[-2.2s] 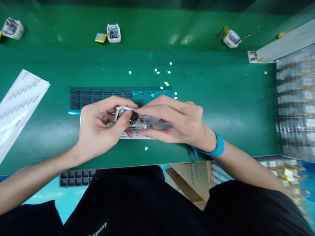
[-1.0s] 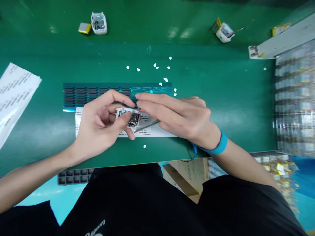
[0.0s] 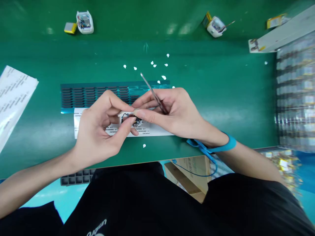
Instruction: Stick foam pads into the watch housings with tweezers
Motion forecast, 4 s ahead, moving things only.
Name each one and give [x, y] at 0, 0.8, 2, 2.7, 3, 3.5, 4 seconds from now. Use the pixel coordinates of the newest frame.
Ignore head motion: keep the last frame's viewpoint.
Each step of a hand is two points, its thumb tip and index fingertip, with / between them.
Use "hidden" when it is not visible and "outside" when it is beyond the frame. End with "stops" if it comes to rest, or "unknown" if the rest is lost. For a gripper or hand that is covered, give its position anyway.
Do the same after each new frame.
metal tweezers: [154, 94] [169, 89] [176, 79] [177, 81] [172, 80] [164, 84] [182, 86]
white watch housing with battery: hidden [138, 120] hidden [142, 118] [124, 93] [136, 108] hidden
left hand: [137, 119]/[132, 117] [137, 119]/[138, 116] [143, 127]/[149, 112] [137, 119]/[146, 114] [120, 92]/[125, 83] [128, 108]/[136, 107] unknown
right hand: [130, 121]/[133, 114] [153, 93]/[155, 113] [149, 94]/[148, 106] [144, 97]/[146, 110] [146, 91]/[147, 99] [142, 94]/[142, 102] [156, 83]/[143, 78]

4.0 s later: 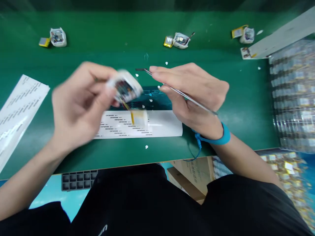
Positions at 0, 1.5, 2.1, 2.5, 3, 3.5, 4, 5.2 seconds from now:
metal tweezers: [180, 92] [157, 131] [163, 128] [159, 125] [154, 120] [149, 115] [146, 121] [149, 125]
white watch housing with battery: hidden [119, 95] [112, 78] [69, 39] stops
white watch housing with battery: [58, 37] [58, 37] [58, 37] [40, 41] [115, 79] [125, 105] [126, 111] [131, 120]
right hand: [157, 90]/[146, 86] [141, 120]/[127, 120] [145, 116]/[137, 110] [143, 111]/[135, 108] [155, 107]/[145, 106] [140, 106]/[133, 101] [145, 108]/[133, 107] [152, 109]/[133, 106]

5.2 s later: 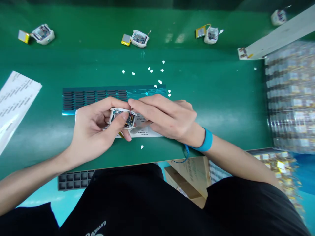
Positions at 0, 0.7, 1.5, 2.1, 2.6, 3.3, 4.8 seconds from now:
metal tweezers: [144, 125] [140, 133] [137, 136] [155, 110] [163, 99] [156, 95] [157, 89]
white watch housing with battery: [123, 119] [124, 121] [124, 118] [127, 121] [132, 120] [134, 120] [134, 126]
left hand: [133, 115]/[136, 115] [130, 117]/[136, 117] [132, 118]/[125, 113] [132, 122]/[131, 118] [132, 119]/[139, 119] [136, 116]/[139, 117] [141, 133]/[146, 130]
right hand: [147, 107]/[127, 104] [136, 119]/[131, 105] [142, 118]/[134, 111] [127, 118]/[131, 118] [147, 94]/[148, 118] [142, 101]/[146, 116] [138, 97]/[143, 109]

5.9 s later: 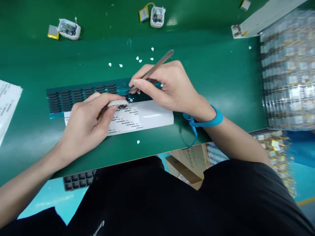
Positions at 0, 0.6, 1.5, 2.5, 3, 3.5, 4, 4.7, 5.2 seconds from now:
metal tweezers: [150, 72] [160, 74] [148, 130] [146, 128] [150, 118] [145, 127] [174, 120] [144, 120] [145, 126]
white watch housing with battery: [118, 105] [123, 109] [95, 89] [94, 86] [100, 90] [46, 69] outside stops
white watch housing with battery: [69, 29] [69, 29] [69, 29] [69, 29] [69, 29] [69, 29] [59, 35] [114, 104] [112, 106]
left hand: [114, 105]/[126, 101] [122, 115]/[136, 114] [103, 91]/[89, 100] [108, 90]/[96, 70] [115, 98]/[105, 78] [16, 24]/[6, 18] [77, 42]/[60, 37] [121, 104]/[131, 95] [116, 104]/[127, 97]
right hand: [131, 84]/[133, 94] [139, 77]/[130, 81] [121, 117]/[114, 121] [127, 117]/[113, 118] [132, 107]/[122, 103] [130, 115]/[119, 110] [149, 106]/[130, 108] [127, 103]/[125, 101] [129, 106]/[124, 103]

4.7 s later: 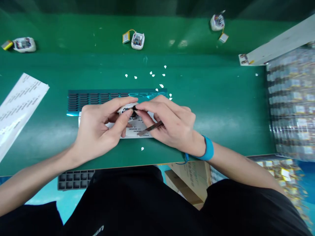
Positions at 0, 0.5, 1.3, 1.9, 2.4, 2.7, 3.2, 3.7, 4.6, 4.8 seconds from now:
metal tweezers: [152, 128] [152, 134] [154, 133] [147, 134] [144, 144] [151, 107] [185, 78] [166, 103] [182, 84] [179, 88]
white watch housing with battery: [128, 110] [126, 111] [128, 120] [128, 119] [128, 122] [129, 124] [133, 123] [135, 122] [136, 120] [141, 125]
left hand: [133, 111]/[142, 104] [128, 110]/[138, 105] [135, 113]/[142, 118] [134, 113]/[131, 106] [133, 120]/[129, 121] [135, 123]/[132, 122] [139, 122]/[137, 122] [137, 120]/[134, 121] [141, 122]/[145, 117] [144, 132]/[151, 123]
right hand: [138, 111]/[136, 108] [139, 113]/[135, 110] [146, 109]/[137, 110] [146, 114]/[136, 109] [142, 122]/[133, 113] [129, 121]/[137, 124] [161, 73]/[160, 104] [143, 105]/[153, 122] [160, 86]/[159, 105] [144, 103]/[150, 115]

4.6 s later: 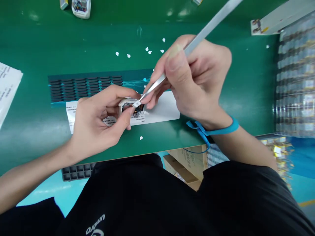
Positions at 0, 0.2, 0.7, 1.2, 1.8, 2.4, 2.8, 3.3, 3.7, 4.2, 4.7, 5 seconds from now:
metal tweezers: [190, 49] [185, 57] [176, 58] [175, 56] [166, 63] [156, 75] [170, 70] [173, 92] [160, 122] [155, 128] [154, 130] [154, 121]
white watch housing with battery: [131, 107] [137, 112] [139, 115] [139, 115] [112, 79] [127, 99] [130, 101] [61, 41] [105, 77] [108, 85] [110, 88] [112, 84]
left hand: [137, 109]/[141, 103] [141, 121]/[149, 110] [142, 124]/[152, 115] [142, 122]/[152, 113] [113, 73]/[118, 71] [123, 98]/[131, 97] [124, 100]/[133, 98] [62, 44]/[67, 49] [115, 80]/[97, 88] [121, 85]/[91, 101] [120, 88]/[97, 103] [120, 83]/[103, 94]
right hand: [159, 55]/[158, 85] [139, 83]/[148, 99] [140, 76]/[146, 99] [134, 81]/[144, 99] [138, 81]/[141, 91] [134, 86]/[137, 96] [140, 75]/[133, 77] [146, 82]/[130, 80] [141, 107]/[126, 109] [134, 113]/[123, 113] [134, 116]/[124, 111] [135, 109]/[121, 107]

